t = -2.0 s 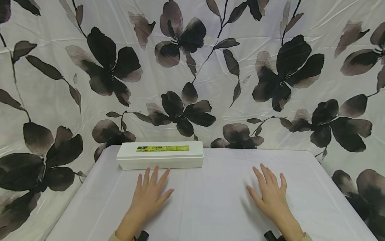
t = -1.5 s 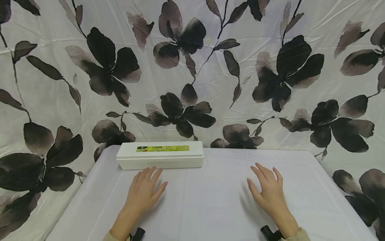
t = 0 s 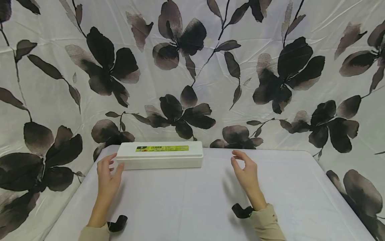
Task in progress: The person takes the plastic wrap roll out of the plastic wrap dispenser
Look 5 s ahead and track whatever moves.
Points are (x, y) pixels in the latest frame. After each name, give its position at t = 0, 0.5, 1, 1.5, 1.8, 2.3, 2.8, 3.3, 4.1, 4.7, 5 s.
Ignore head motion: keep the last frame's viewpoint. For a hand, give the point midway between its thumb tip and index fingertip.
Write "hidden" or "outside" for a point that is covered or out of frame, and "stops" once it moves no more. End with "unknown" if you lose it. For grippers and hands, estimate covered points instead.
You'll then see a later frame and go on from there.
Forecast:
white plastic wrap dispenser box: (160, 162) (160, 162) (160, 162) (160, 168) (159, 168) (159, 166) (162, 164) (165, 166) (171, 167) (176, 168) (180, 169)
white dispenser lid with green label: (161, 149) (161, 149) (161, 149) (160, 154) (160, 154) (160, 152) (163, 151) (166, 153) (172, 153) (177, 155) (181, 156)
left hand: (115, 158) (106, 159) (110, 163) (109, 170) unknown
right hand: (226, 154) (218, 153) (206, 160) (201, 166) (200, 166) (199, 165) (204, 163) (207, 163) (213, 167) (218, 168) (223, 170)

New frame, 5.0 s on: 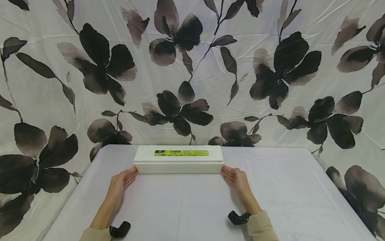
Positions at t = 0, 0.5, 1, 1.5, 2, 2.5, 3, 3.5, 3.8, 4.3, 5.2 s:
white plastic wrap dispenser box: (179, 167) (186, 169) (192, 172) (198, 175) (203, 182) (204, 189) stops
white dispenser lid with green label: (180, 154) (187, 156) (193, 158) (199, 162) (203, 168) (206, 175) stops
left hand: (129, 166) (134, 168) (140, 169) (144, 171) (146, 176) (145, 181) (146, 184) (145, 180) (147, 175) (155, 180) (160, 178)
right hand: (222, 167) (229, 169) (236, 172) (243, 176) (250, 181) (254, 188) (254, 190) (255, 184) (256, 176) (252, 167) (233, 148)

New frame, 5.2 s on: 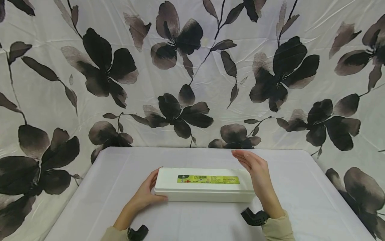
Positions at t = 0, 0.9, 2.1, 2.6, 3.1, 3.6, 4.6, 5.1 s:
right hand: (234, 150) (201, 160) (193, 182) stops

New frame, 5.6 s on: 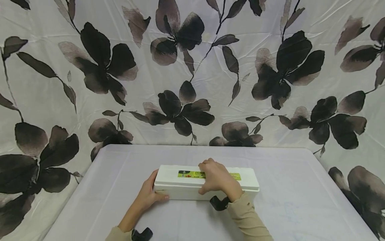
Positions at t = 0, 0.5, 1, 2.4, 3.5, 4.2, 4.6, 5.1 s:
white dispenser lid with green label: (208, 176) (208, 175) (210, 170) (220, 171) (250, 171) (271, 172) (282, 175) (293, 180)
right hand: (195, 181) (193, 179) (194, 172) (204, 170) (231, 167) (249, 167) (259, 169) (270, 173)

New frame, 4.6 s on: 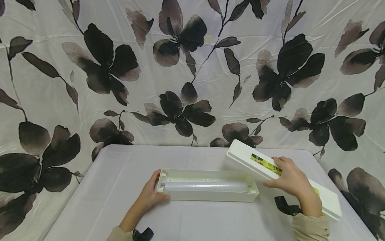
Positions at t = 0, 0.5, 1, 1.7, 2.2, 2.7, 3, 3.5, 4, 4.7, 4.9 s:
white dispenser lid with green label: (282, 176) (293, 181) (302, 185) (311, 188) (317, 191) (326, 196) (330, 200) (328, 201) (328, 201) (323, 197) (324, 198)
right hand: (259, 170) (271, 174) (280, 176) (289, 179) (296, 182) (306, 188) (311, 192) (310, 194) (312, 193) (307, 190) (307, 189)

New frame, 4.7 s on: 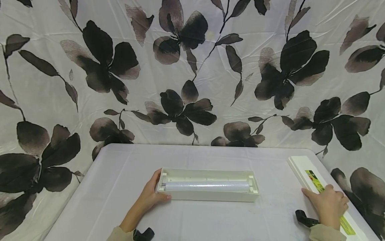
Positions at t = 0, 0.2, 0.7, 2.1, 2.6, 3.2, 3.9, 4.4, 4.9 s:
right hand: (309, 190) (310, 189) (310, 182) (277, 150) (252, 146) (230, 163) (220, 174) (217, 183) (217, 184)

